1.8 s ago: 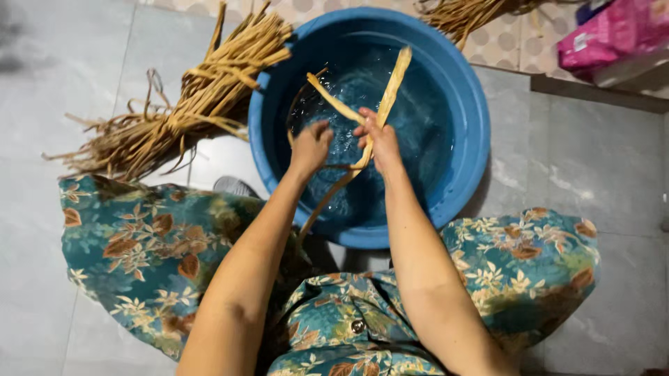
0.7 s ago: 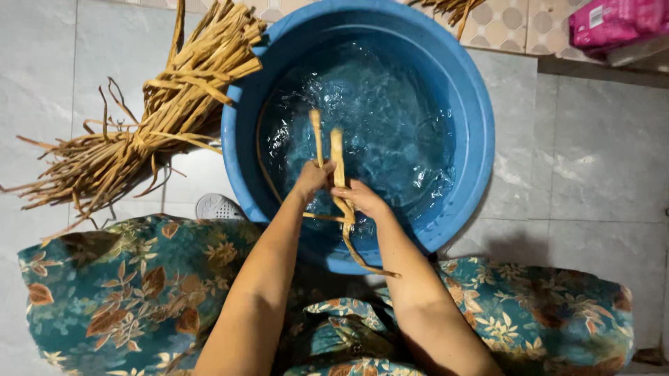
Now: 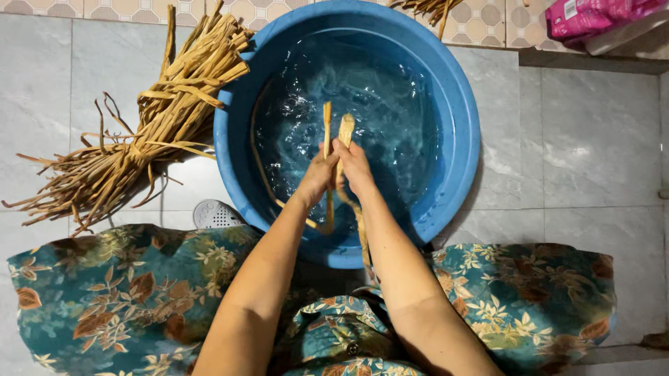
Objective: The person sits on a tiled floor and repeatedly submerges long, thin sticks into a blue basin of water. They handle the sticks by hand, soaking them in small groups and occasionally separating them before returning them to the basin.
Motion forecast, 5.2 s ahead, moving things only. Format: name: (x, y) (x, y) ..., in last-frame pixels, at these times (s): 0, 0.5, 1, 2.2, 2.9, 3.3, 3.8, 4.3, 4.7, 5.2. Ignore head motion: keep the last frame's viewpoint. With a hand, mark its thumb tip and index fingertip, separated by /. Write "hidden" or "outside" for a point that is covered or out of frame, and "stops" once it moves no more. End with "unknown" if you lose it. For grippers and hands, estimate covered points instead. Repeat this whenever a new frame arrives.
pair of long dried stalks: (341, 193) (331, 196) (324, 199) (340, 133) (304, 118) (291, 77) (323, 65) (315, 78) (334, 99) (299, 126)
left hand: (343, 143)/(348, 145) (343, 143)/(347, 155) (359, 170)/(358, 171) (321, 140)/(320, 132) (333, 113)/(346, 106) (335, 116)/(342, 109) (353, 132)/(345, 132) (318, 115)/(325, 109) (342, 149)/(340, 151) (304, 140)/(305, 162)
right hand: (332, 131)/(323, 133) (353, 115)/(335, 113) (393, 113)/(384, 114) (453, 109)/(437, 108) (345, 112)/(344, 108) (373, 96)/(348, 98) (357, 95)/(342, 102) (411, 77)/(378, 86) (343, 109)/(333, 114) (406, 111)/(368, 108)

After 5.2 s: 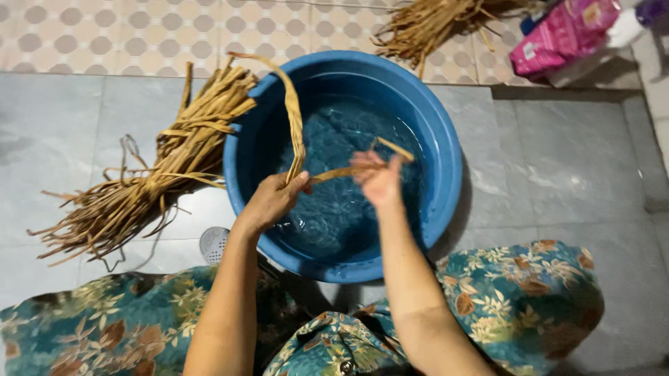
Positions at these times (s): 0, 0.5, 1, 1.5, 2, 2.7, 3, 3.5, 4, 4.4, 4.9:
pair of long dried stalks: (303, 167) (374, 190) (346, 150) (371, 183) (339, 121) (378, 176) (363, 159) (367, 163) (371, 150) (387, 186) (358, 161)
left hand: (308, 179)/(309, 198) (326, 211)/(322, 221) (294, 186)/(294, 198) (321, 208)/(324, 209) (258, 174)/(264, 173) (329, 222)/(333, 221) (319, 207)/(318, 207) (301, 192)/(296, 192) (366, 227)/(363, 228) (326, 190)/(329, 197) (358, 226)/(350, 236)
right hand: (399, 151)/(365, 150) (380, 159)/(373, 159) (347, 160)/(324, 162) (372, 153)/(363, 159) (403, 156)/(370, 154) (387, 166)/(375, 167) (316, 189)/(313, 191) (383, 188)/(393, 194) (346, 187)/(340, 190) (411, 169)/(396, 170) (341, 182)/(336, 185)

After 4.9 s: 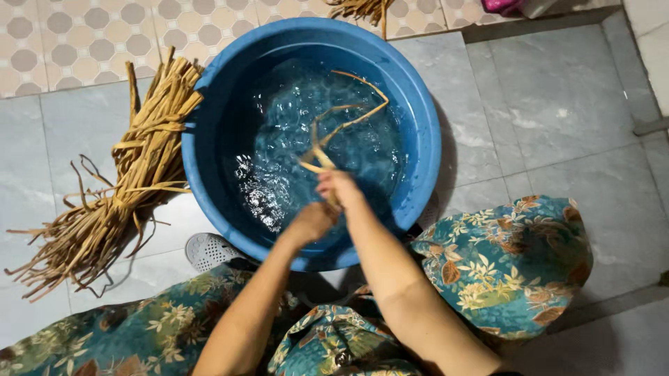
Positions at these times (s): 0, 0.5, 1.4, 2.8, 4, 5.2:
pair of long dried stalks: (326, 138) (331, 124) (348, 156) (318, 130) (300, 119) (318, 131)
left hand: (337, 207)/(331, 217) (280, 174)/(283, 176) (281, 184)/(283, 174) (305, 167)/(302, 172) (250, 172)/(262, 178) (269, 190)/(276, 205)
right hand: (313, 163)/(308, 167) (388, 132)/(364, 140) (357, 142)/(342, 149) (296, 156)/(289, 160) (318, 128)/(316, 145) (273, 159)/(270, 171)

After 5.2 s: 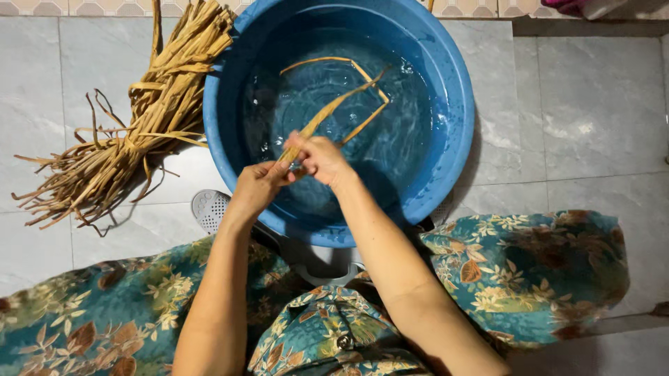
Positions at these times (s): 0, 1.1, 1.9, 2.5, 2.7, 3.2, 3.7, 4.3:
pair of long dried stalks: (347, 107) (336, 126) (345, 94) (269, 95) (273, 101) (569, 47) (477, 98) (454, 19)
left hand: (286, 161)/(291, 178) (313, 184)/(309, 185) (342, 184)/(341, 178) (257, 82)/(269, 81) (243, 82)/(249, 84) outside (209, 30)/(212, 15) (129, 135)/(134, 146)
right hand: (295, 128)/(289, 141) (324, 139)/(322, 145) (320, 152)/(316, 157) (316, 151)/(319, 153) (357, 131)/(351, 138) (516, 110)/(504, 103) (464, 169)/(472, 173) (452, 114)/(456, 103)

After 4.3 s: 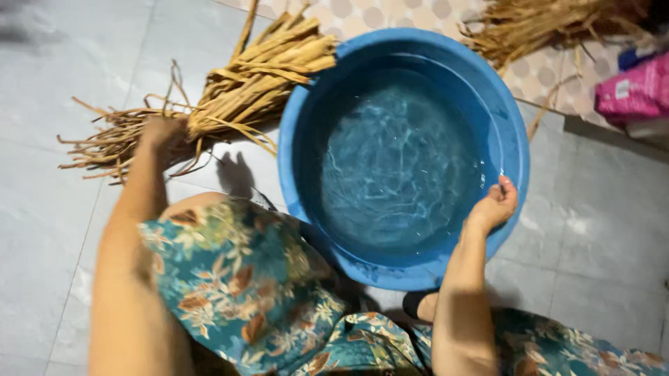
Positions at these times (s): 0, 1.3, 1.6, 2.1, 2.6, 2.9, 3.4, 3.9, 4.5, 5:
large bundle of dried stalks: (209, 110) outside outside (444, 72) (434, 67) (432, 71) (418, 57) (393, 73) (372, 51) (373, 57)
single dried tying strand: hidden hidden hidden hidden (428, 96) (428, 96) (436, 75) (414, 107) (433, 91) (410, 81)
left hand: (192, 115)/(192, 126) outside outside (442, 107)/outside (439, 17)/outside (452, 12)/(461, 1) (434, 18)/outside (421, 69)/(425, 45) (400, 21)/outside (393, 25)/outside
right hand: (494, 187)/(501, 179) (400, 51)/(394, 24) (453, 32)/outside (479, 29)/(473, 19) (533, 59)/(542, 5) (458, 71)/(465, 75) (467, 59)/(465, 55) (453, 71)/(448, 57) (516, 54)/(522, 37) (419, 89)/(426, 72)

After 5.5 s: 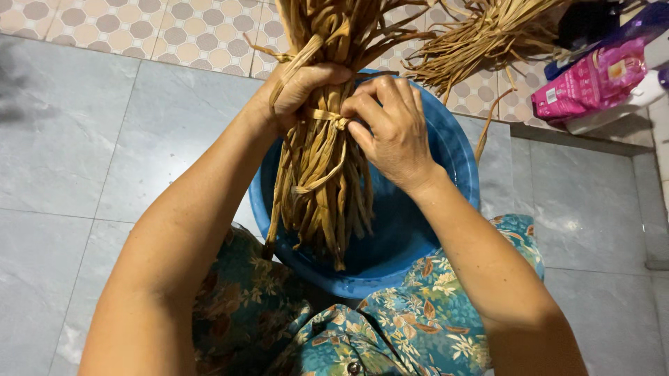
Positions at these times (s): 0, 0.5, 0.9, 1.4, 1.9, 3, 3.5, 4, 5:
large bundle of dried stalks: (319, 99) (313, 95) (307, 88) (315, 92) (312, 93) (310, 90) hidden hidden (186, 188)
single dried tying strand: (340, 121) (331, 113) (339, 99) (347, 97) (349, 95) (316, 131) (325, 183) (336, 188) (203, 103)
left hand: (340, 72)/(344, 69) (332, 58)/(330, 55) (326, 54)/(323, 48) (336, 63)/(334, 54) (334, 61)/(328, 46) (330, 44)/(328, 41) unknown
right hand: (348, 124)/(348, 109) (346, 128)/(352, 124) (361, 106)/(367, 100) (373, 94)/(377, 97) (380, 89)/(383, 90) (328, 146)/(334, 141) (377, 201)/(379, 202) (385, 187)/(389, 191) (242, 142)/(234, 129)

